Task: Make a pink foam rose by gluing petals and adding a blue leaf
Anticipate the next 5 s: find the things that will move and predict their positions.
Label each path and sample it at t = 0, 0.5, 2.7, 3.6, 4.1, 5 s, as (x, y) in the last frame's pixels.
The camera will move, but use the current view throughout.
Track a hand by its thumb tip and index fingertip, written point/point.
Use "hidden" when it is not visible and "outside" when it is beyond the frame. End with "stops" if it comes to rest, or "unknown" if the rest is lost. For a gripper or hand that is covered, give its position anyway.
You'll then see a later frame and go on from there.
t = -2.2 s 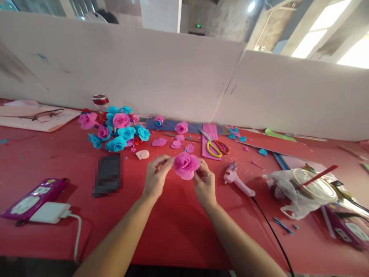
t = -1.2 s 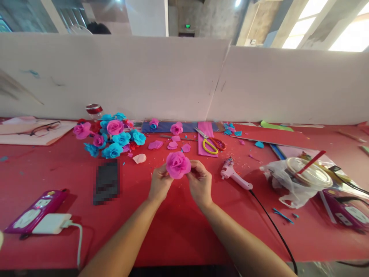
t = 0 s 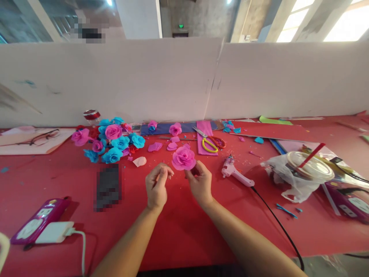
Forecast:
pink foam rose on a thin stem: (183, 158) (177, 164) (174, 163) (163, 151) (166, 150) (166, 151)
pink hot glue gun: (234, 171) (234, 171) (232, 170) (194, 176) (191, 170) (190, 172)
left hand: (168, 167)/(173, 174) (179, 171)/(177, 174) (177, 169)/(174, 173) (166, 160)/(165, 162) (167, 160)/(168, 162) (168, 160)/(169, 162)
right hand: (186, 168)/(187, 171) (184, 173)/(180, 174) (244, 183)/(242, 175) (188, 188)/(193, 186) (183, 180)/(189, 179) (186, 182)/(190, 180)

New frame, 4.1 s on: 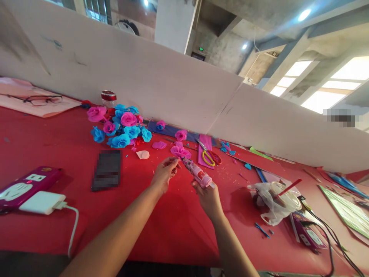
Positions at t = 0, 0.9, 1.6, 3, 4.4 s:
pink foam rose on a thin stem: (180, 151) (180, 152) (179, 152) (180, 163) (176, 162)
pink hot glue gun: (198, 174) (198, 176) (199, 174) (230, 186) (230, 188)
left hand: (180, 159)/(178, 161) (181, 160)/(178, 162) (181, 160)/(178, 162) (183, 167)/(181, 166) (174, 164)/(173, 168)
right hand: (190, 180)/(193, 181) (192, 183)/(195, 183) (192, 180)/(195, 180) (233, 192)/(232, 187) (185, 170)/(182, 165)

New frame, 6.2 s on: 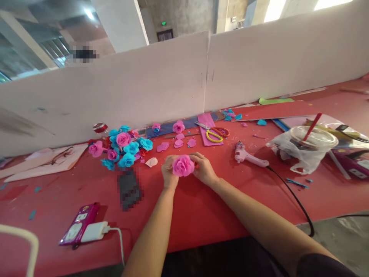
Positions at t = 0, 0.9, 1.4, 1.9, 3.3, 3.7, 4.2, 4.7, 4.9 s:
pink foam rose on a thin stem: (183, 165) (161, 153) (150, 152) (138, 153) (151, 151) (149, 150) stops
left hand: (180, 161)/(180, 162) (175, 157)/(172, 158) (163, 153)/(159, 154) (145, 155)/(145, 156) (153, 155)/(154, 160) (152, 155)/(153, 155) stops
right hand: (189, 166)/(184, 161) (187, 162)/(186, 164) (192, 157)/(194, 164) (171, 154)/(170, 155) (163, 146)/(162, 148) (161, 141)/(163, 145) (164, 139)/(166, 140) (167, 146)/(167, 147) (165, 142)/(164, 144)

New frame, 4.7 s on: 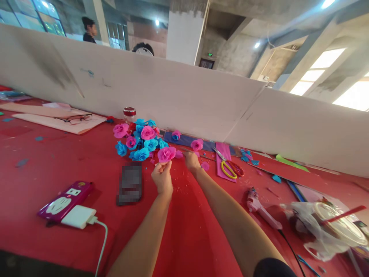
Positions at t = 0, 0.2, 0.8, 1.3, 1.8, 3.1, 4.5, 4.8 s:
pink foam rose on a thin stem: (167, 155) (170, 155) (197, 170) (196, 171) (202, 180) (200, 178) (201, 178) (203, 181)
pink hot glue gun: (258, 207) (258, 207) (258, 207) (258, 207) (259, 206) (230, 211) (245, 201) (271, 210)
pink foam petal: hidden hidden (207, 183) (210, 192) (204, 203) (202, 200) (203, 202) (206, 197)
left hand: (170, 162)/(168, 162) (173, 162)/(171, 163) (210, 185)/(208, 183) (209, 190)/(205, 188) (203, 202)/(202, 195) (199, 201)/(198, 194) (198, 201)/(198, 194) (204, 196)/(201, 194)
right hand: (183, 157)/(182, 159) (185, 154)/(182, 155) (207, 187)/(208, 177) (255, 204)/(250, 193) (265, 217)/(266, 206) (232, 222)/(234, 227) (243, 210)/(246, 210) (231, 200)/(224, 190)

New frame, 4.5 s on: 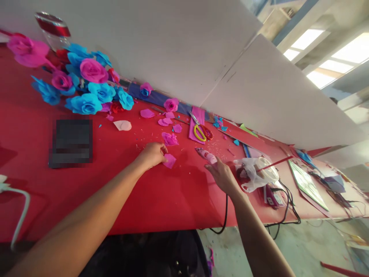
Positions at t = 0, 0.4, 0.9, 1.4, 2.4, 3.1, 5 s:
pink foam rose on a thin stem: (170, 138) (172, 141) (172, 140) (168, 136) (160, 128) (164, 129) (174, 133)
pink hot glue gun: (209, 158) (227, 161) stops
pink foam petal: (170, 161) (173, 156) (177, 154) (209, 130) (199, 131) (195, 135) (190, 137)
left hand: (165, 160)/(166, 154) (171, 155)/(168, 153) (175, 151)/(172, 146) unknown
right hand: (205, 165)/(208, 165) (196, 157)/(192, 149) (180, 149)/(184, 150) (213, 131)/(210, 133) (205, 134)/(198, 137) (199, 135)/(193, 138) (194, 136)/(187, 143)

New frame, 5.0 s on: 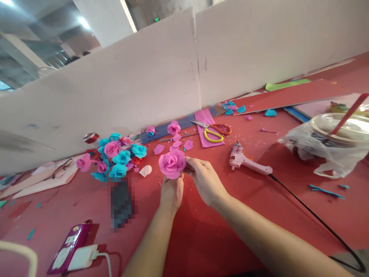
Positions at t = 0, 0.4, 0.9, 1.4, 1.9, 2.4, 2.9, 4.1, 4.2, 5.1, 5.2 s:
left hand: (182, 170)/(177, 169) (176, 167)/(174, 168) (177, 168)/(174, 169) (183, 170)/(178, 173) (182, 170)/(180, 170) (180, 170)/(179, 175) (183, 172)/(183, 174) (186, 173)/(184, 172) (185, 173)/(183, 171) (184, 174)/(182, 173) (185, 173)/(183, 175)
right hand: (186, 158)/(183, 170) (183, 166)/(176, 159) (180, 168)/(173, 165) (178, 171)/(177, 167) (180, 170)/(175, 165) (177, 170)/(175, 165) (179, 167)/(178, 167) (182, 169)/(181, 166) (182, 168)/(180, 166) (182, 174)/(177, 171) (183, 180)/(175, 178)

